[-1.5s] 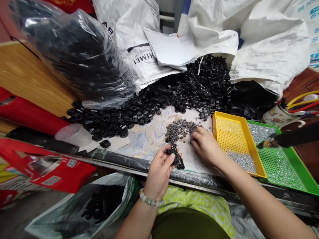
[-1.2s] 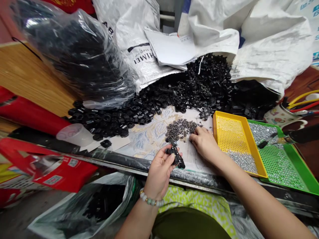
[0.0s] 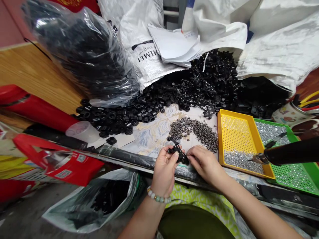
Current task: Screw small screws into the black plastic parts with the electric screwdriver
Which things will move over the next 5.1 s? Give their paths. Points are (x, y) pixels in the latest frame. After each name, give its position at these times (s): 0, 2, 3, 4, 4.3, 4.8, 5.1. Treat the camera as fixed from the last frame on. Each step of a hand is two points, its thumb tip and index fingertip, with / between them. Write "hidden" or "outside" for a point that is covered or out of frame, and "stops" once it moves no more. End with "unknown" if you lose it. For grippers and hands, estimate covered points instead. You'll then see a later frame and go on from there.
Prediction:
black plastic frame with knobbed arms: (178, 152) hidden (198, 156) (195, 156) stops
black plastic housing shell: hidden (172, 83) (182, 155) (187, 161) stops
left hand: (178, 152)/(174, 148) (174, 90)/(173, 84) (186, 160)/(178, 141) (190, 168)/(185, 149) stops

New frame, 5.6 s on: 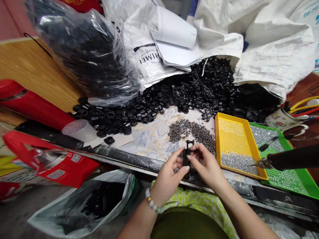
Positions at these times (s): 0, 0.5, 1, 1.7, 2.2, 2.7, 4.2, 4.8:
black plastic frame with knobbed arms: (189, 153) (184, 154) (186, 159) (183, 157) (183, 146) (188, 154) (188, 155) (188, 153)
black plastic housing shell: (185, 159) (180, 157) (183, 158) (181, 155) (179, 146) (183, 153) (179, 147) (183, 152)
left hand: (187, 166)/(183, 148) (182, 159)/(178, 143) (186, 161)/(186, 145) (184, 155)/(185, 144) (180, 154)/(177, 139) (185, 158)/(181, 141) (183, 151)/(178, 134) (186, 158)/(182, 140)
right hand: (189, 157)/(189, 152) (189, 155)/(184, 156) (190, 158)/(186, 161) (188, 156)/(183, 155) (183, 151)/(183, 144) (184, 150)/(187, 149) (187, 146)/(190, 144) (187, 147)/(190, 145)

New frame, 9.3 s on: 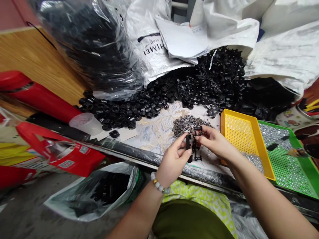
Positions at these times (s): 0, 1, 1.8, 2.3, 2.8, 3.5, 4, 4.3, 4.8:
black plastic frame with knobbed arms: (196, 144) (201, 148) (197, 138) (203, 149) (204, 154) (210, 150) (212, 143) (213, 147) (207, 151)
black plastic housing shell: (188, 145) (191, 151) (189, 169) (189, 169) (189, 169) (189, 169) (190, 164) (192, 156) (191, 148)
left hand: (192, 151)/(189, 133) (195, 154)/(192, 138) (175, 145)/(178, 136) (194, 146)/(197, 140) (196, 150)/(199, 149) (197, 144)/(201, 144) (194, 167)/(186, 154) (197, 160)/(194, 145) (192, 150)/(185, 136)
right hand: (195, 138)/(195, 136) (198, 139)/(199, 129) (195, 138)/(198, 127) (203, 141)/(211, 123) (203, 148)/(208, 126) (208, 152)/(207, 149) (212, 145)/(218, 132) (214, 148)/(216, 136) (208, 149)/(212, 139)

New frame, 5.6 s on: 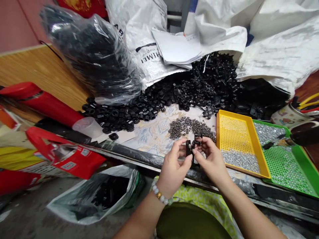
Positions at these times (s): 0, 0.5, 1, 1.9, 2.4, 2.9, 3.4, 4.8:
black plastic frame with knobbed arms: (196, 149) (194, 151) (189, 152) (185, 148) (180, 148) (177, 149) (180, 155) (173, 142)
black plastic housing shell: (188, 150) (189, 152) (185, 151) (182, 146) (176, 145) (174, 148) (178, 153) (170, 143)
left hand: (191, 157)/(188, 141) (190, 158)/(188, 143) (186, 152)/(184, 137) (186, 150)/(184, 140) (180, 144)/(179, 140) (177, 145)/(177, 143) (183, 146)/(179, 141) (166, 143)/(177, 138)
right hand: (193, 150)/(196, 141) (192, 149)/(195, 141) (190, 146)/(191, 144) (189, 150)/(187, 152) (189, 160)/(185, 152) (211, 136)/(207, 135) (241, 108)/(239, 108) (174, 152)/(170, 147)

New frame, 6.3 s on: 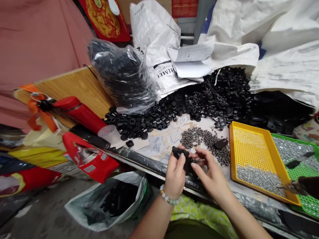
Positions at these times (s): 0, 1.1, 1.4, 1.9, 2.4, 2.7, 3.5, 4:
black plastic frame with knobbed arms: (185, 163) (191, 154) (191, 156) (193, 161) (213, 172) (222, 180) (223, 180) (224, 182)
black plastic housing shell: (183, 164) (189, 157) (190, 160) (192, 167) (212, 176) (221, 181) (221, 182) (222, 184)
black oval plastic cover: (183, 159) (190, 155) (191, 159) (194, 165) (213, 175) (222, 180) (222, 180) (224, 183)
black electric screwdriver: (309, 187) (309, 187) (309, 187) (309, 187) outside outside outside outside
left hand: (182, 155)/(184, 149) (194, 161)/(191, 145) (194, 164)/(192, 149) (191, 161)/(192, 154) (213, 166)/(211, 163) (227, 174)/(222, 169) (227, 173)/(223, 169) (230, 175)/(225, 171)
right hand: (194, 164)/(196, 152) (199, 171)/(202, 166) (199, 171)/(199, 166) (201, 174)/(201, 171) (316, 170)/outside outside (302, 125)/(304, 124) outside

